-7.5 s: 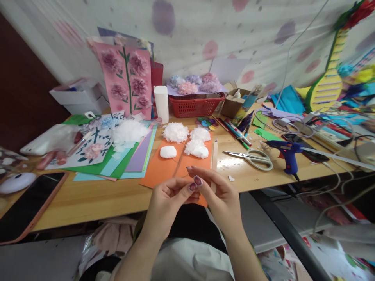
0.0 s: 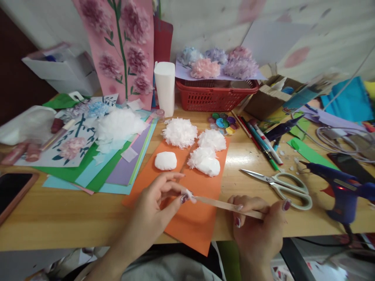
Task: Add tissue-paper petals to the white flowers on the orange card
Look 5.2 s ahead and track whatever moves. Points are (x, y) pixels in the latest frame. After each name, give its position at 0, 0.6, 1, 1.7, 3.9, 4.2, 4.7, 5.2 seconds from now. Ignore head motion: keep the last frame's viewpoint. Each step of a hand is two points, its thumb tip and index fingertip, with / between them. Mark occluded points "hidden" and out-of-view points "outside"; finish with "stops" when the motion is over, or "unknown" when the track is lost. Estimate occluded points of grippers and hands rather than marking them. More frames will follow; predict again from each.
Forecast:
pointed wooden stick: (229, 207) (231, 206) (244, 201) (233, 173) (226, 214) (231, 218) (237, 216) (239, 218)
small white tissue-paper square: (189, 196) (190, 193) (192, 172) (197, 163) hidden hidden hidden hidden
left hand: (185, 195)/(183, 180) (191, 194)/(187, 179) (191, 173)/(190, 172) (190, 163)/(195, 161) (121, 149)/(124, 150) (126, 151)/(125, 155) (128, 147)/(126, 151) (129, 147)/(127, 151)
right hand: (290, 199)/(239, 211) (292, 202)/(240, 211) (313, 206)/(255, 207) (276, 157)/(224, 170) (290, 204)/(252, 230) (281, 199)/(256, 231) (277, 190)/(259, 224) (279, 191)/(260, 227)

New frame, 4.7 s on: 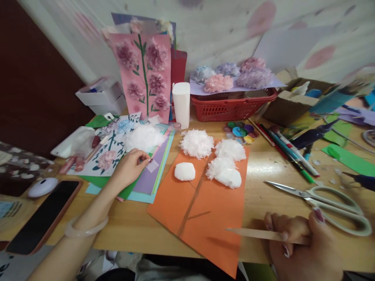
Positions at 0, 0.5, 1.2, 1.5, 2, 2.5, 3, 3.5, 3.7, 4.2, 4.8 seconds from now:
pointed wooden stick: (267, 235) (269, 237) (263, 232) (270, 230) (266, 236) (275, 237) (273, 241) (274, 235) (271, 204) (248, 174) (232, 176)
small white tissue-paper square: (152, 166) (152, 166) (219, 217) (220, 228) (224, 225) (228, 228) (225, 223) (210, 206) (213, 183) (217, 170) hidden
left hand: (150, 159)/(149, 162) (152, 159)/(149, 162) (219, 214)/(217, 198) (221, 212)/(213, 191) (221, 217)/(220, 198) (225, 222)/(219, 196) (225, 217)/(223, 197) (214, 206)/(209, 189) (210, 186)/(209, 174) (212, 174)/(215, 164) (204, 195)/(211, 186)
right hand: (313, 208)/(294, 247) (315, 209)/(296, 251) (313, 208)/(285, 241) (338, 216)/(299, 246) (333, 218)/(297, 251) (353, 227)/(309, 259) (354, 230)/(307, 264) (369, 229)/(311, 260) (372, 186)/(314, 223) (274, 140)/(253, 175) (230, 150)/(235, 176)

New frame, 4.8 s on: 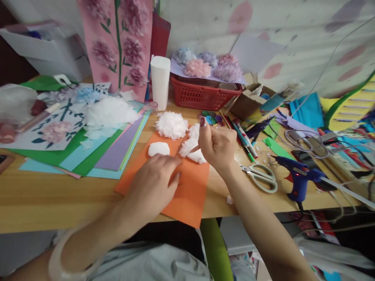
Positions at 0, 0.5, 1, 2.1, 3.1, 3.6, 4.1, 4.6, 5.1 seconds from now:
pointed wooden stick: (199, 147) (208, 147) (217, 147) (232, 180) (215, 188) (214, 188) (218, 183) (214, 188) (213, 188)
left hand: (174, 168)/(182, 160) (167, 185)/(174, 176) (167, 186)/(176, 175) (107, 126)/(102, 124) (182, 181)/(186, 175) (185, 181)/(187, 174) (184, 182)/(187, 172) (185, 182)/(192, 178) (184, 179)/(187, 182)
right hand: (201, 122)/(202, 148) (185, 113)/(199, 139) (251, 110)/(227, 148) (253, 177)/(251, 186) (242, 172)/(229, 189) (244, 171)/(231, 189) (251, 172)/(236, 189) (247, 173)/(231, 190) (246, 173)/(231, 191)

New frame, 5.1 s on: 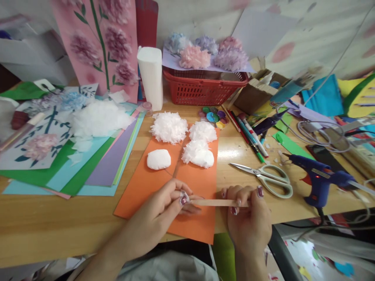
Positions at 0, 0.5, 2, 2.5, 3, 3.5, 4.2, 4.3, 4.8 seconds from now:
pointed wooden stick: (219, 203) (238, 159) (214, 164) (206, 162) (195, 156) (201, 155) (220, 150) (219, 150) (212, 147)
small white tissue-paper square: (185, 198) (175, 182) (189, 159) (189, 159) hidden hidden hidden hidden hidden
left hand: (185, 194)/(189, 196) (176, 185)/(176, 184) (187, 159)/(189, 163) (184, 160)/(187, 163) (162, 189)/(179, 179) (161, 189)/(180, 179) stops
right hand: (258, 185)/(241, 207) (292, 150)/(254, 160) (235, 150)/(212, 161) (221, 149)/(208, 162) (194, 137)/(197, 148) (209, 138)/(206, 155) (240, 133)/(224, 151) (235, 132)/(221, 151) (222, 128)/(214, 144)

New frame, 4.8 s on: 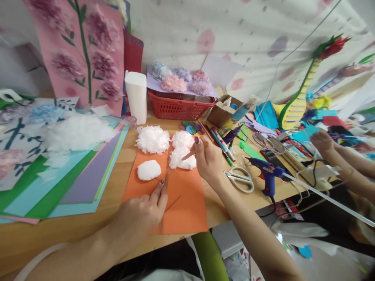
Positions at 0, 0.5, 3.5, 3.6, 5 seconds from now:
pointed wooden stick: (191, 154) (200, 152) (207, 207) (212, 201) (201, 185)
small white tissue-paper square: hidden hidden (103, 126) (109, 135) (177, 171)
left hand: (145, 199)/(164, 188) (143, 199)/(163, 189) (102, 121)/(99, 122) (112, 127)/(106, 127) (177, 171)/(176, 172)
right hand: (197, 138)/(192, 152) (211, 136)/(200, 152) (230, 195)/(216, 206) (234, 195)/(220, 202) (211, 186)/(199, 189)

